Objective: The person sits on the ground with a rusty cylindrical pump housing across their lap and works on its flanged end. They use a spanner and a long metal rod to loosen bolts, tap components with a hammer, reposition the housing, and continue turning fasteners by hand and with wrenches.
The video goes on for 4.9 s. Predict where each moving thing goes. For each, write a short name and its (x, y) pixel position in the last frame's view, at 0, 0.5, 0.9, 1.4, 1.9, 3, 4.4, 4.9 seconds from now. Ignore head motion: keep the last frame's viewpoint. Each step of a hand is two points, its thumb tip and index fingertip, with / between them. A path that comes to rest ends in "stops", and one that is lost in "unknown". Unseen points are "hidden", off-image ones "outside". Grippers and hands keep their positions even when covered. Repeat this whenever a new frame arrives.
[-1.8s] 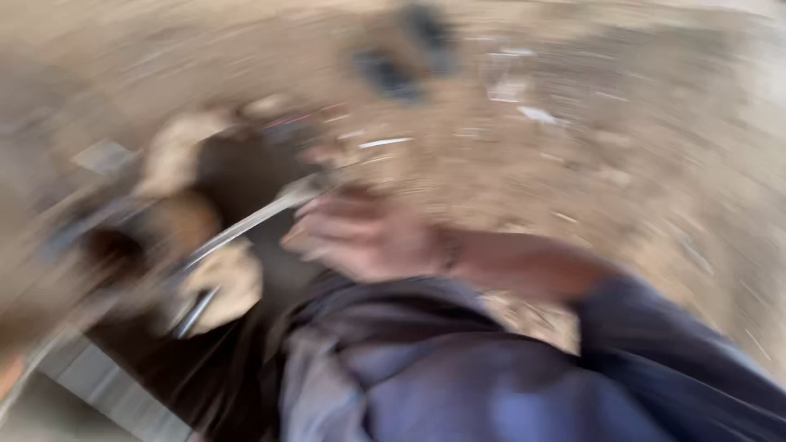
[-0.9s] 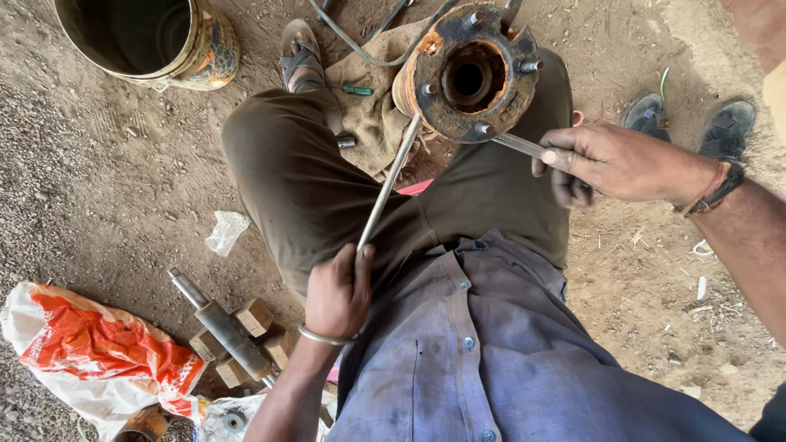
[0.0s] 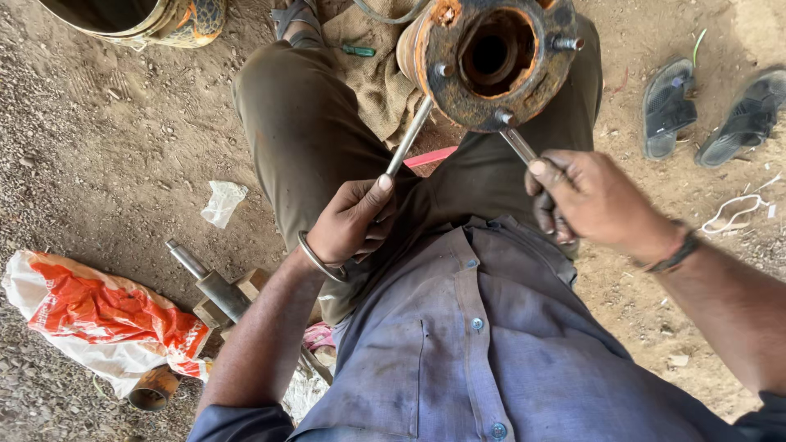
rusty cylindrical pump housing: (485, 55) (482, 57) (479, 51) (476, 39) (476, 59) (476, 66) (480, 86) (458, 53)
steel combination spanner: (528, 157) (526, 175) (544, 214) (518, 217) (474, 194) (543, 160) hidden (498, 180)
long metal rod: (403, 150) (407, 155) (417, 190) (428, 205) (428, 139) (439, 144) (447, 254) (445, 155)
left hand: (384, 181)/(374, 218) (395, 179)/(385, 217) (400, 202)/(393, 240) (406, 202)/(401, 237) (404, 170)/(403, 211) (405, 176)/(402, 216) (417, 256)/(416, 258) (411, 181)/(408, 211)
right hand: (531, 168)/(532, 202) (526, 186)/(556, 214) (526, 248)/(567, 240) (484, 258)/(526, 254) (481, 171)/(460, 193) (545, 161)/(560, 197) (505, 283)/(543, 280) (482, 176)/(489, 206)

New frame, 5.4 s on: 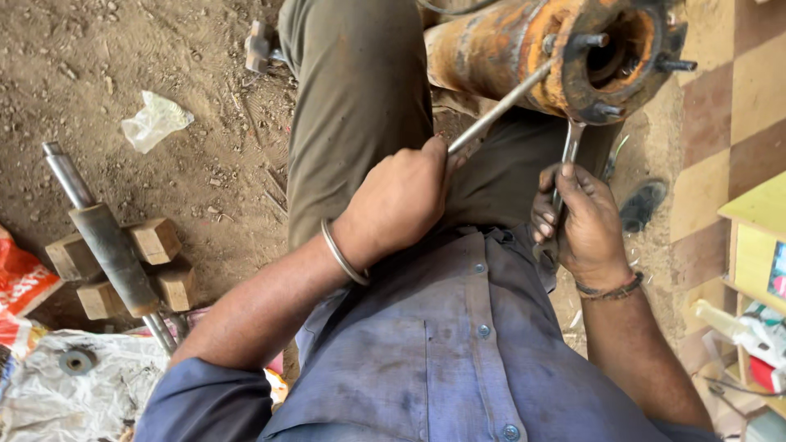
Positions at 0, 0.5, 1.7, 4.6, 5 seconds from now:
rusty cylindrical pump housing: (547, 52) (547, 56) (547, 56) hidden (507, 5)
steel combination spanner: (564, 178) (518, 251) hidden hidden hidden
long metal rod: (491, 117) (410, 251) (449, 191) stops
ball-peen hammer with steel handle: hidden hidden hidden (284, 15) (275, 31)
left hand: (455, 162)/(432, 169) (356, 285)/(345, 278) (326, 81)/(307, 90) (295, 55)/(287, 61) (308, 34)/(299, 78)
right hand: (565, 170)/(546, 189) (521, 266)/(530, 260) (605, 200)/(608, 189) unknown

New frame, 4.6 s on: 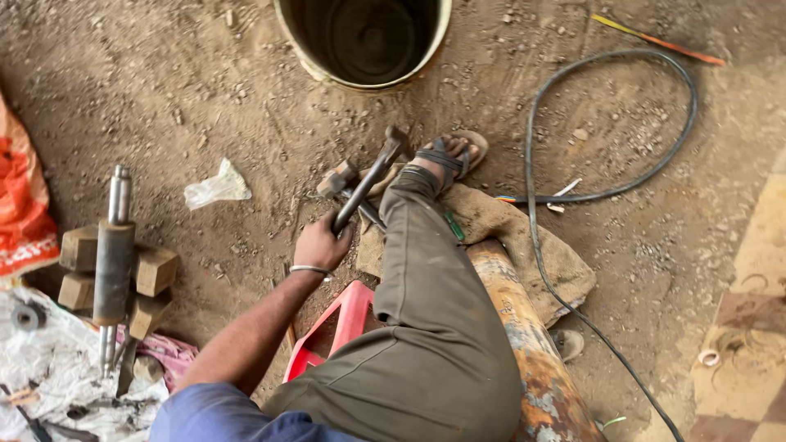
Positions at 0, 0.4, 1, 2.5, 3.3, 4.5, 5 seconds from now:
rusty cylindrical pump housing: hidden (532, 385) (533, 400) outside stops
ball-peen hammer with steel handle: (366, 184) (356, 180) (368, 189) outside outside outside outside
short sledgehammer with black handle: (349, 193) (349, 193) (354, 192) outside outside outside outside
left hand: (354, 222)/(347, 216) (379, 200)/(353, 222) (395, 213)/(385, 214) outside outside outside outside

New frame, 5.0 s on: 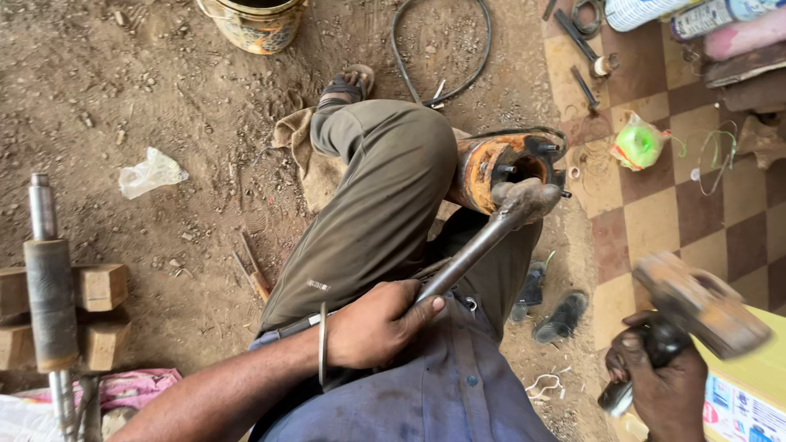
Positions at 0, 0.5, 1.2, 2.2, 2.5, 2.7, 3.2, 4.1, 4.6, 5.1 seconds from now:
ball-peen hammer with steel handle: (476, 248) (481, 254) (481, 252) (563, 225) (569, 262) (551, 272) (518, 263) (494, 241) (503, 249) (510, 261)
short sledgehammer with black handle: (675, 329) (670, 272) (715, 279) (716, 333) (685, 321) (680, 320) (676, 300) (674, 306) (700, 330) (707, 385)
left hand: (444, 305)/(416, 321) (446, 308)/(420, 322) (453, 310)/(424, 319) (530, 284)/(493, 290) (518, 316)/(483, 312) (501, 324)/(471, 319) (485, 315)/(455, 319) (454, 271)/(430, 295) (460, 297)/(441, 314) (475, 312)/(453, 315)
right hand: (624, 338)/(628, 321) (633, 291)/(625, 283) (652, 312)/(650, 302) (733, 344)/(679, 349) (704, 333)/(654, 335) (699, 330)/(648, 333) (682, 314)/(643, 322) (671, 317)/(651, 327) (698, 336)/(668, 338) (660, 300)/(653, 310)

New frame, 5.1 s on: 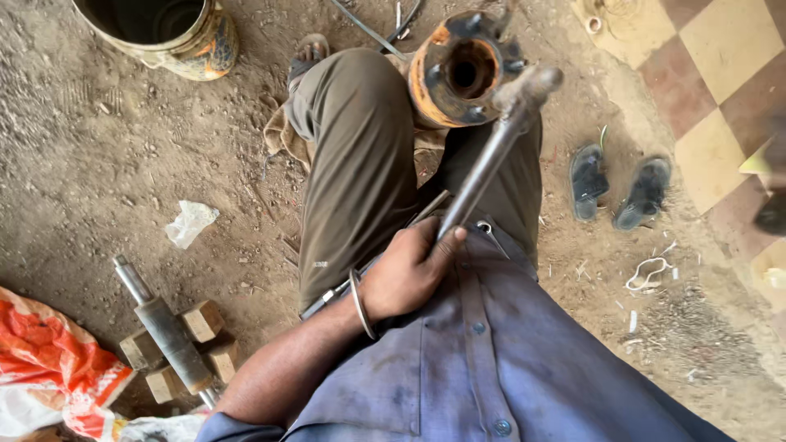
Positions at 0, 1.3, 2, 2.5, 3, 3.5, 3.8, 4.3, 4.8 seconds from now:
ball-peen hammer with steel handle: (485, 166) (522, 110) (500, 103) (503, 105) (502, 110) (466, 110) (465, 109) (483, 131) (283, 124)
short sledgehammer with black handle: (771, 211) (774, 186) (652, 34) (655, 25) (776, 175) (677, 42) outside (675, 133) (688, 91)
left hand: (463, 233)/(451, 244) (505, 192)/(480, 213) (487, 181)/(468, 203) (486, 182)/(467, 199) (474, 209)/(450, 221) (458, 195)/(441, 216) (458, 196)/(441, 216) (465, 209)/(448, 219) (313, 202)/(300, 215)
right hand: (676, 133)/(679, 148) outside (685, 69)/(679, 96) (668, 69)/(679, 75) outside (724, 64)/(701, 92) (625, 37)/(642, 54) (657, 66)/(658, 84) (690, 103)/(677, 111)

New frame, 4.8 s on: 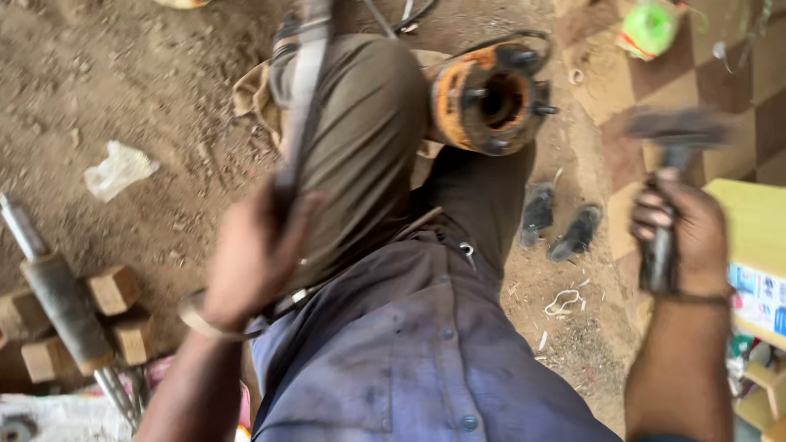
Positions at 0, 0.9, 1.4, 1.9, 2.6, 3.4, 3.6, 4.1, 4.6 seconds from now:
rusty cylindrical pump housing: (485, 98) (485, 98) (485, 98) (485, 98) (485, 98) (481, 127) (484, 124) (489, 122) (482, 119)
steel combination spanner: (472, 260) (472, 260) (478, 286) (517, 225) (488, 190) (507, 181) (498, 179) (504, 174) (491, 187)
long metal rod: (411, 228) (411, 228) (398, 232) (325, 164) (378, 154) (390, 149) (392, 152) (382, 145) (376, 172)
ball-peen hammer with steel handle: (303, 104) (185, 159) stops
short sledgehammer with black handle: (671, 172) (501, 151) stops
left hand: (318, 198)/(296, 208) (174, 159)/(158, 160) (302, 295)/(302, 274) (309, 259)/(312, 272) (356, 198)/(346, 195) (373, 172)/(360, 192) (374, 172)/(361, 200) (382, 156)/(358, 168) (393, 190)/(359, 218)
right hand: (664, 180)/(652, 184) (596, 171)/(589, 172) (501, 307)/(492, 293) (514, 253)/(502, 256) (483, 211)/(474, 220) (492, 188)/(481, 208) (487, 198)/(480, 222) (487, 195)/(482, 226) (483, 215)/(485, 247)

